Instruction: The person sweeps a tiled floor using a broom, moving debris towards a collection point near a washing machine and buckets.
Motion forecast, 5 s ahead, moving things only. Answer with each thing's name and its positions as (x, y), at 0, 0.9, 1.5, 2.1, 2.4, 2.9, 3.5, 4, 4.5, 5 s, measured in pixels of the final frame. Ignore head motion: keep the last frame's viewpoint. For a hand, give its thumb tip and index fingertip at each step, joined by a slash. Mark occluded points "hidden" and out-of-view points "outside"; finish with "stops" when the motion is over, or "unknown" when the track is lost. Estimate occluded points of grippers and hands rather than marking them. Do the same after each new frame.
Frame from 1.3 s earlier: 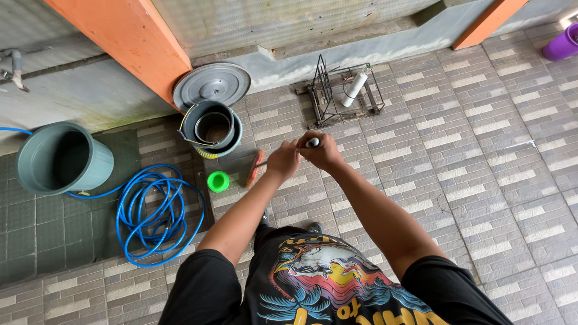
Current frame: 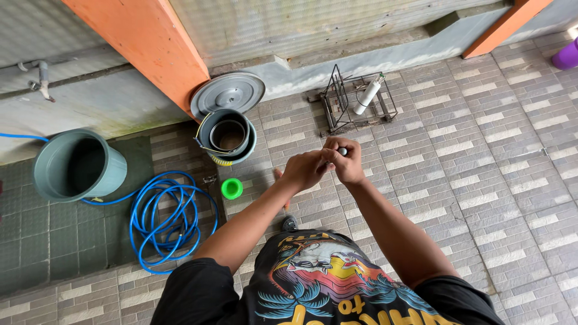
broom with orange head and grey handle: (284, 185) (375, 207) (358, 225) (370, 224) (383, 223) (303, 251) (379, 246) (321, 274) (357, 271) (431, 294)
left hand: (332, 166)/(325, 163) (371, 191)/(372, 193) (386, 194)/(380, 188) (369, 204)/(370, 194) (383, 203)/(380, 191) (352, 228)/(342, 211) (363, 244)/(360, 227) (359, 258)/(347, 238) (394, 267)/(387, 251) (435, 257)/(426, 252)
right hand: (325, 151)/(335, 158) (369, 183)/(372, 188) (382, 192)/(390, 196) (368, 204)/(365, 205) (375, 201)/(370, 201) (340, 222)/(338, 222) (357, 251)/(355, 250) (347, 249)/(344, 251) (391, 267)/(387, 268) (452, 273)/(457, 278)

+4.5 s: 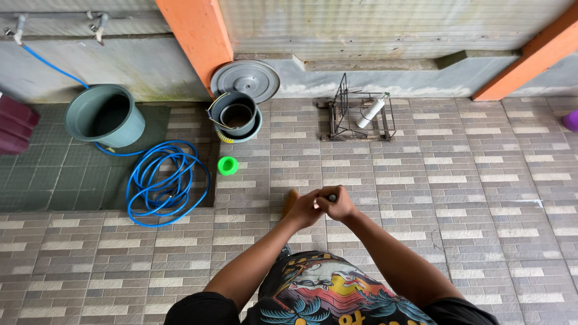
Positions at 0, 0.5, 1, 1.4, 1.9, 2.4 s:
broom with orange head and grey handle: (293, 201) (350, 232) (289, 230) (246, 222) (308, 196) (317, 195)
left hand: (326, 206)/(325, 195) (366, 212)/(361, 207) (327, 219)/(323, 210) (295, 216)/(295, 207) (337, 210)/(340, 205) (329, 209)/(334, 203)
right hand: (321, 201)/(318, 203) (362, 202)/(367, 209) (340, 211)/(338, 207) (310, 209)/(310, 204) (339, 214)/(335, 208) (330, 213)/(331, 212)

